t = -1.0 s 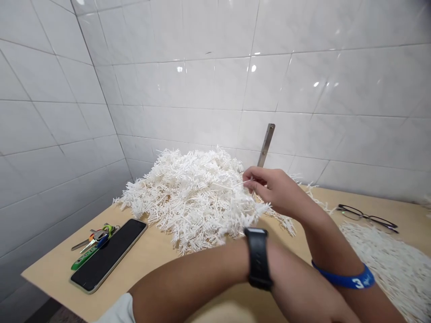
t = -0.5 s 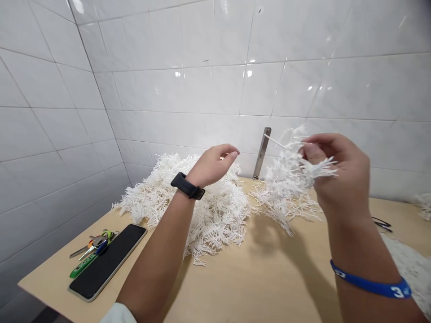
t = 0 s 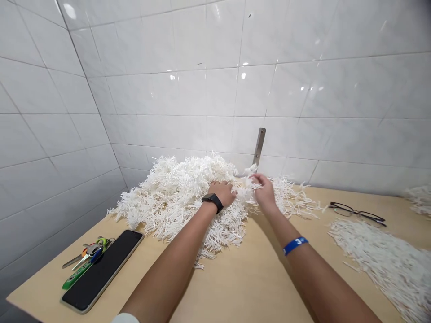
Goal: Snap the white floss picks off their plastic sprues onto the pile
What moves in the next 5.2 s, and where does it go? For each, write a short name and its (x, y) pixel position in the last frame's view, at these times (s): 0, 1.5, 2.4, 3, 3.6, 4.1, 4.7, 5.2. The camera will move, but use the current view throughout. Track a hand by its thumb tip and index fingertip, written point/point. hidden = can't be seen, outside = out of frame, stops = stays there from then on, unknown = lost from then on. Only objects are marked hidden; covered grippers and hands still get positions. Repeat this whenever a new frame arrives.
white branched plastic sprue of floss picks: (246, 188) (238, 207) stops
right hand: (251, 180)/(249, 179) (239, 196)/(235, 194) (236, 201)/(236, 195) (238, 197)/(236, 195) (237, 198)/(236, 194) stops

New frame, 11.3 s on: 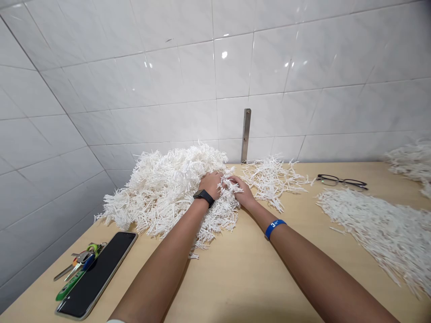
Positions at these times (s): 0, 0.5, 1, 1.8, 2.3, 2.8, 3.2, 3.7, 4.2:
white branched plastic sprue of floss picks: (228, 192) (228, 193) (244, 200) (275, 249) (272, 239) (283, 261) (264, 258) (265, 276) (265, 272)
left hand: (223, 184)/(222, 180) (224, 184)/(222, 180) (230, 182)/(226, 177) (232, 189)/(227, 183) (249, 180)/(246, 172) unknown
right hand: (229, 188)/(226, 180) (228, 188)/(226, 180) (249, 180)/(244, 180) (267, 218)/(263, 222) (274, 214)/(268, 198) (279, 216)/(269, 207) (277, 213)/(275, 213) (270, 221)/(285, 233) (278, 212)/(282, 227)

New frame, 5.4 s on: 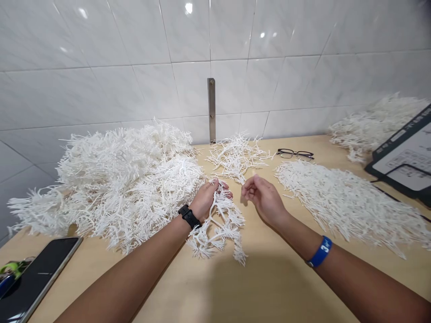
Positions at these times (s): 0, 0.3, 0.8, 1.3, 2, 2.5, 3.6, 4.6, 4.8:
white branched plastic sprue of floss picks: (220, 225) (218, 226) (221, 240) (220, 243) (214, 242) (214, 240) (215, 243) stops
left hand: (221, 177)/(226, 188) (220, 176)/(227, 188) (236, 190)/(228, 205) (234, 191)/(224, 212) (230, 190)/(221, 209) (231, 188)/(225, 206) (237, 196)/(229, 212) (233, 192)/(223, 212) (232, 191)/(224, 211)
right hand: (257, 176)/(247, 187) (258, 172)/(241, 183) (231, 197)/(239, 207) (233, 199)/(228, 212) (245, 183)/(245, 199) (271, 167)/(261, 170) (230, 200)/(232, 206) (264, 171)/(258, 180) (281, 166)/(259, 165)

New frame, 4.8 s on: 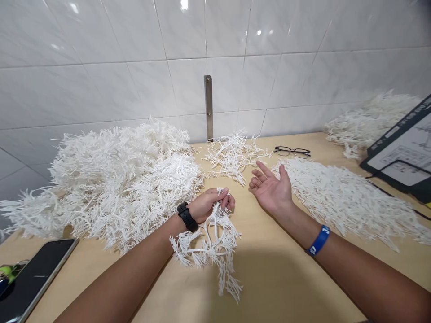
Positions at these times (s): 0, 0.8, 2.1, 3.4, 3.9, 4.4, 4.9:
white branched plastic sprue of floss picks: (211, 242) (213, 243) (217, 250) (212, 253) (211, 244) stops
left hand: (231, 189)/(223, 209) (234, 192)/(226, 209) (238, 198)/(227, 215) (233, 198)/(223, 215) (228, 192)/(219, 208) (228, 188)/(224, 205) (230, 189)/(225, 206)
right hand: (279, 163)/(257, 163) (239, 182)/(238, 189) (238, 190)/(244, 202) (241, 191)/(246, 202) (245, 183)/(254, 196) (262, 169)/(262, 172) (251, 177)/(250, 171)

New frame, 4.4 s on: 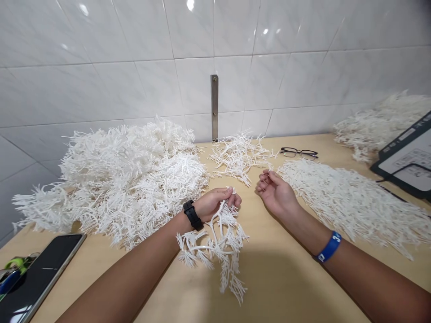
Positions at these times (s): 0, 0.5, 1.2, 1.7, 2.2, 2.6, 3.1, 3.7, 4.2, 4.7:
white branched plastic sprue of floss picks: (218, 242) (218, 242) (219, 246) (219, 244) (218, 242) (219, 248) (218, 252) (216, 255) (222, 245) (220, 246)
left hand: (234, 188)/(230, 206) (236, 189)/(231, 207) (242, 195)/(231, 211) (240, 193)/(230, 209) (241, 194)/(230, 211) (240, 197)/(231, 213) (239, 190)/(230, 217) (243, 196)/(228, 219) (239, 190)/(231, 211) (238, 193)/(228, 213)
right hand: (269, 170)/(268, 173) (257, 178)/(255, 172) (267, 171)/(265, 176) (271, 169)/(266, 166) (244, 182)/(240, 187) (235, 191)/(236, 207) (232, 203)/(231, 207) (235, 196)/(238, 213) (238, 186)/(248, 201) (247, 178)/(255, 193)

